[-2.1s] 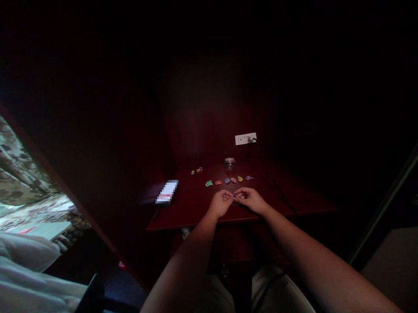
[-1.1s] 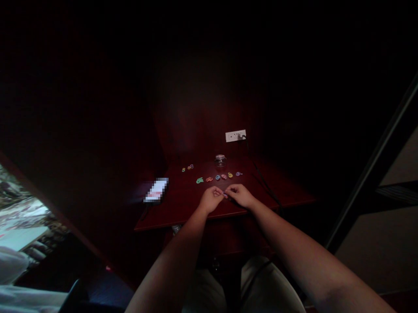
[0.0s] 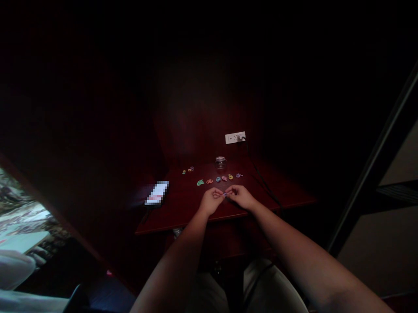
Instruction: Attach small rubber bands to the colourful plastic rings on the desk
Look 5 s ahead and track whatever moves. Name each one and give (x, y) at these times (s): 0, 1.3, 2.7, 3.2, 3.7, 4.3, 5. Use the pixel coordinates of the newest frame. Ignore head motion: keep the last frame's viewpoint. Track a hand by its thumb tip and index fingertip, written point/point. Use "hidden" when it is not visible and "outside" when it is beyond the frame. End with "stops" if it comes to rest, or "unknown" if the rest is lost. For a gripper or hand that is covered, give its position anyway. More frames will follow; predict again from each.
right hand: (226, 196)/(225, 194) (226, 196)/(226, 195) (228, 194)/(228, 195) (228, 193)/(229, 195) (229, 192)/(230, 193) (231, 187)/(231, 189) (227, 193)/(228, 195)

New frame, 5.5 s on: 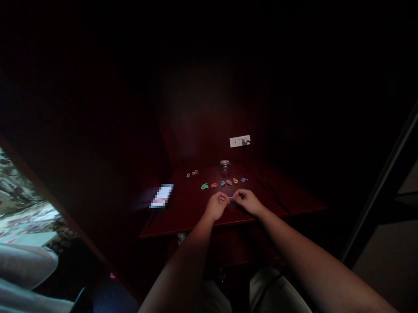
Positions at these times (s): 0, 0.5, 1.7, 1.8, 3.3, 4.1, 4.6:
purple rubber band: (231, 198) (248, 180) hidden hidden hidden hidden hidden
green rubber band: (187, 177) (187, 177) (187, 177) (187, 177) (194, 185) (220, 188) (225, 191)
left hand: (229, 200)/(229, 200) (230, 199)/(229, 199) (196, 187)/(195, 184) (195, 184)/(193, 181) (193, 184)/(194, 184) (223, 193)/(225, 191) (224, 196)/(223, 192)
right hand: (234, 199)/(234, 200) (249, 182)/(248, 183) (234, 194)/(237, 198) (233, 192)/(235, 196) (232, 191)/(234, 194) (225, 189)/(226, 195) (226, 192)/(227, 195)

